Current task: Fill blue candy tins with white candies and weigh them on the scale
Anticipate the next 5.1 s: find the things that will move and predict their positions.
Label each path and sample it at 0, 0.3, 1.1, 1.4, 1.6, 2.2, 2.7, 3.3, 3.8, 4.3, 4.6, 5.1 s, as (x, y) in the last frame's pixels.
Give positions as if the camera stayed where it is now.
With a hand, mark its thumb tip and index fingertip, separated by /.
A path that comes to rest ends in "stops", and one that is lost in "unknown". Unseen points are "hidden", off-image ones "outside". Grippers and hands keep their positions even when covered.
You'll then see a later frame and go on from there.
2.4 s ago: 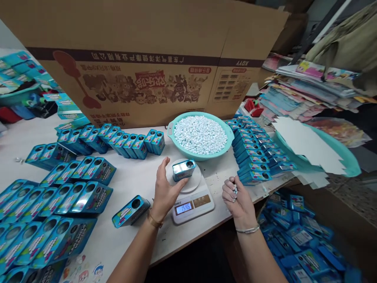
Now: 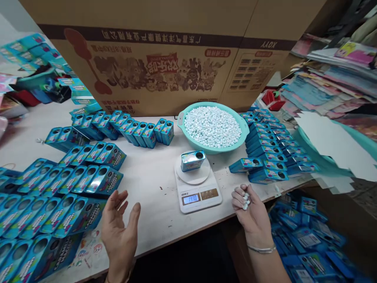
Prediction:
handful of white candies: (246, 200) (239, 189) (231, 169) (214, 144) (208, 141) (211, 141) (209, 142) (206, 144) (222, 160) (238, 175) (247, 184) (230, 166)
left hand: (138, 203)/(116, 190) (148, 197)/(129, 181) (198, 165)/(184, 149) (203, 161)/(200, 149) (202, 161)/(200, 151) (203, 162)/(198, 149) (202, 163)/(194, 145) (197, 164)/(188, 148) (187, 160)/(187, 161) (188, 153)/(188, 154) (199, 150)/(199, 153) (157, 171)/(158, 170)
right hand: (245, 185)/(245, 189) (236, 172)/(237, 177) (230, 150)/(231, 157) (217, 121)/(213, 132) (212, 122)/(208, 133) (214, 122)/(210, 133) (211, 122)/(208, 133) (209, 123)/(205, 134) (228, 121)/(227, 131) (253, 165)/(252, 173) (248, 166)/(245, 172) (221, 156)/(220, 155)

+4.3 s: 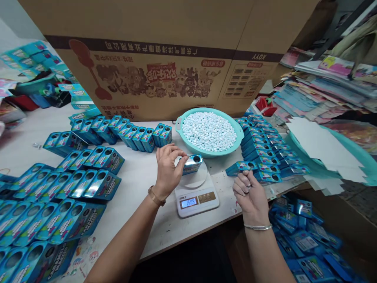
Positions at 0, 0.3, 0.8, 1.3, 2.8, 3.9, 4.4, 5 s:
handful of white candies: (234, 177) (243, 186) (226, 169) hidden hidden hidden hidden (246, 194)
left hand: (185, 156)/(186, 158) (197, 154)/(196, 157) (156, 174)/(157, 173) (152, 198)/(153, 195) (157, 197)/(157, 194) stops
right hand: (248, 168)/(247, 175) (243, 168)/(241, 174) (217, 159)/(216, 158) (208, 145)/(210, 155) (193, 148)/(191, 151) (195, 151)/(200, 158) (203, 141)/(208, 146) (240, 187)/(246, 179)

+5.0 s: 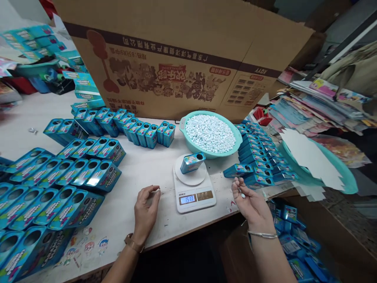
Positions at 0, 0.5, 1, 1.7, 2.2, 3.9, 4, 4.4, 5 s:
blue candy tin: (192, 163) (192, 163) (192, 163) (195, 164) (199, 161) (241, 176) stops
blue candy tin: (104, 175) (104, 175) (104, 175) (104, 175) (104, 175) (102, 173) (109, 175) (185, 167) (192, 164)
handful of white candies: (242, 194) hidden hidden (256, 218) hidden hidden hidden hidden hidden
left hand: (158, 192)/(158, 189) (183, 171)/(176, 158) (191, 167)/(184, 151) (186, 168)/(179, 151) (198, 165)/(197, 154) (99, 184)/(101, 172) (101, 184)/(104, 176) (181, 170)/(184, 160) (153, 191)/(136, 177)
right hand: (237, 187)/(243, 180) (208, 154)/(209, 160) (211, 144)/(209, 145) (259, 209)/(262, 210) (261, 214)/(261, 214) unknown

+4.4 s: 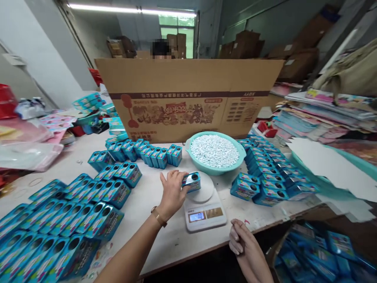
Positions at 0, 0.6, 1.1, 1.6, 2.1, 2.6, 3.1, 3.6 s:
blue candy tin: (191, 182) (197, 180) (197, 180) (197, 178) (197, 179) (201, 174) (201, 175) (198, 180)
handful of white candies: hidden hidden hidden hidden (227, 137) (209, 158) (220, 158) (236, 191)
left hand: (186, 185)/(189, 176) (163, 205)/(150, 192) (172, 205)/(164, 192) (199, 183)/(188, 165) (195, 189)/(182, 172) (207, 178)/(205, 171) (208, 181)/(203, 169) (182, 178)/(180, 170)
right hand: (234, 224)/(231, 224) (235, 218)/(239, 211) (215, 174)/(211, 172) (205, 149)/(207, 139) (225, 126)/(225, 132) (212, 143)/(209, 149) (220, 151)/(219, 152) (234, 182)/(233, 185)

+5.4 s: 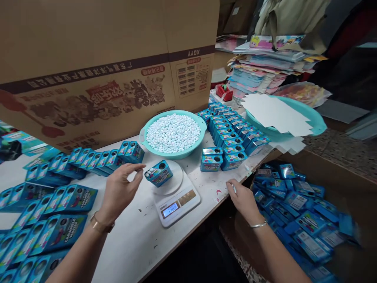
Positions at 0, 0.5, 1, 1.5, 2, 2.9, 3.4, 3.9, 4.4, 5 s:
blue candy tin: (158, 173) (158, 173) (158, 173) (158, 173) (158, 173) (158, 173) (157, 174) (168, 165) (171, 172) (159, 175)
handful of white candies: (234, 189) (213, 171) (187, 148) (175, 155) (197, 159) (212, 172) (204, 173) (189, 172) (186, 173) (201, 174)
left hand: (142, 170)/(145, 169) (150, 171)/(153, 174) (144, 172)/(150, 175) (162, 150)/(166, 149) (150, 169)/(154, 173) (135, 176)/(134, 169) (159, 181)/(150, 167) (166, 173)/(168, 153) (170, 178)/(174, 156) (160, 182)/(148, 165)
right hand: (228, 184)/(228, 186) (225, 188)/(225, 192) (180, 143)/(186, 144) (170, 146)/(174, 143) (196, 151)/(198, 149) (209, 163)/(211, 164) (203, 163)/(204, 165) (190, 163)/(191, 166) (184, 160)/(187, 164) (202, 165)/(203, 165)

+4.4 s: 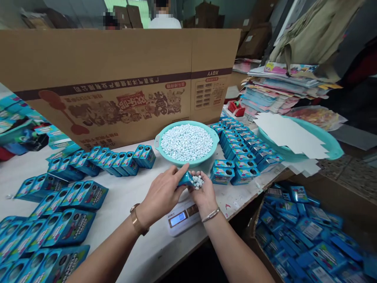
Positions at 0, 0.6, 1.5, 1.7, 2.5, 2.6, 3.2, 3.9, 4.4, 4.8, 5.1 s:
blue candy tin: (186, 178) (172, 180) (170, 181) (170, 181) (170, 181) (170, 181) (176, 180) (226, 182) (230, 174) (222, 177) (222, 177)
handful of white candies: (197, 182) (213, 185) (215, 192) (219, 198) (203, 206) (200, 207) (220, 201) (251, 220) (248, 210) (224, 213) (202, 215)
left hand: (184, 184)/(190, 164) (174, 188)/(162, 169) (153, 191)/(136, 176) (166, 189)/(147, 170) (196, 193)/(197, 199) (199, 197)/(202, 199) (175, 173)/(175, 170) (227, 189)/(230, 180) (234, 186)/(227, 160) (85, 256)/(47, 248) (85, 243)/(54, 229)
right hand: (197, 169)/(199, 173) (214, 176)/(216, 176) (213, 179)/(214, 183) (216, 183)/(218, 188) (199, 184)/(196, 190) (200, 184)/(197, 190) (220, 183)/(216, 190) (249, 204)/(247, 209) (243, 198)/(245, 203) unknown

